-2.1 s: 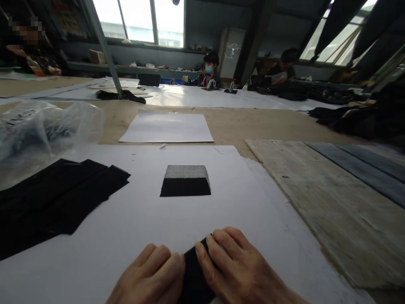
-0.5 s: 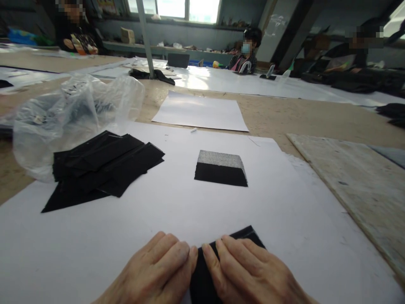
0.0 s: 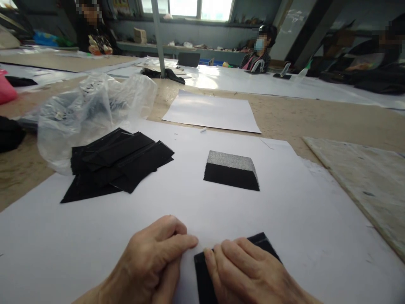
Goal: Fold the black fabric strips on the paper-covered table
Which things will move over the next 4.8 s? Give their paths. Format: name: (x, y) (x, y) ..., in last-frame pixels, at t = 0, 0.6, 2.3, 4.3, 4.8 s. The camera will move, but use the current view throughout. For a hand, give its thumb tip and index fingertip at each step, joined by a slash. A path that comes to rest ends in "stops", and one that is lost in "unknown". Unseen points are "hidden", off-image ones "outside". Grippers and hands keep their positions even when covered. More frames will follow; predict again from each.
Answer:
black fabric strip: (233, 272) (232, 272) (230, 256) hidden hidden
black fabric strip: (232, 176) (232, 176) (232, 176) (301, 160) (255, 249)
left hand: (195, 250)/(201, 240) (178, 232)/(200, 231) (187, 239)/(186, 260) (225, 180)/(228, 167) (236, 240)/(243, 232)
right hand: (216, 265)/(205, 259) (212, 256)/(200, 254) (262, 226)/(284, 250) (329, 166)/(319, 170) unknown

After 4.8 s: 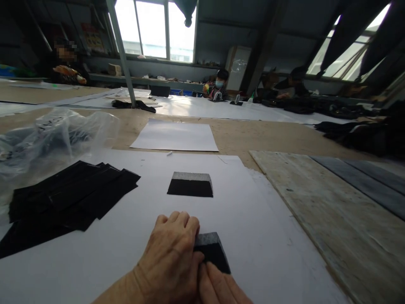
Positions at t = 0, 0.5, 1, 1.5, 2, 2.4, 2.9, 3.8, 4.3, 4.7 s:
black fabric strip: (206, 258) (212, 261) (209, 257) (206, 259) (204, 260) (198, 257) (183, 257) (171, 258) (169, 257) (165, 253)
left hand: (190, 254)/(197, 245) (195, 240)/(206, 240) (210, 242)/(215, 248) (214, 241)/(215, 253) (190, 246)/(199, 250) (193, 244)/(192, 263) (168, 244)/(180, 252) (154, 246)/(166, 252) (152, 251)/(158, 270) (146, 256)/(151, 272)

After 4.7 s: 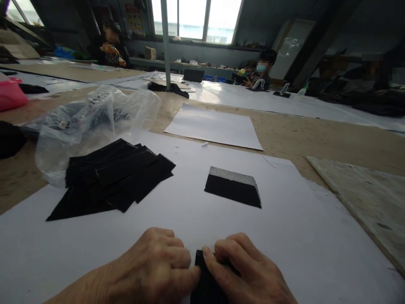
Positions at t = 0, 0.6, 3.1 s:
black fabric strip: (218, 280) (222, 286) (122, 167)
left hand: (190, 272)/(192, 288) (178, 280)/(184, 303) (152, 181)/(148, 158)
right hand: (218, 266)/(203, 254) (223, 264)/(206, 251) (269, 208)/(262, 200)

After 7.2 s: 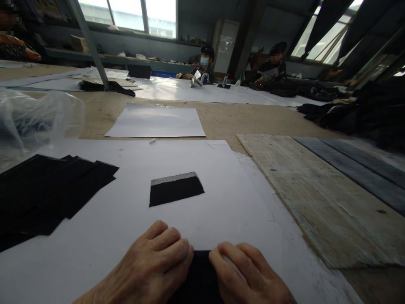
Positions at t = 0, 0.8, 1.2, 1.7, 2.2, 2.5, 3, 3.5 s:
black fabric strip: (199, 277) (181, 277) (175, 271) (159, 271) (153, 278) (151, 274) (155, 268) (153, 267)
left hand: (187, 260)/(195, 258) (163, 260)/(177, 258) (166, 261)/(167, 286) (146, 253)/(161, 255) (149, 255)/(151, 277) (144, 254)/(156, 262) (135, 286)/(141, 295) (143, 275)/(136, 298)
right hand: (229, 267)/(212, 260) (204, 259)/(194, 253) unknown

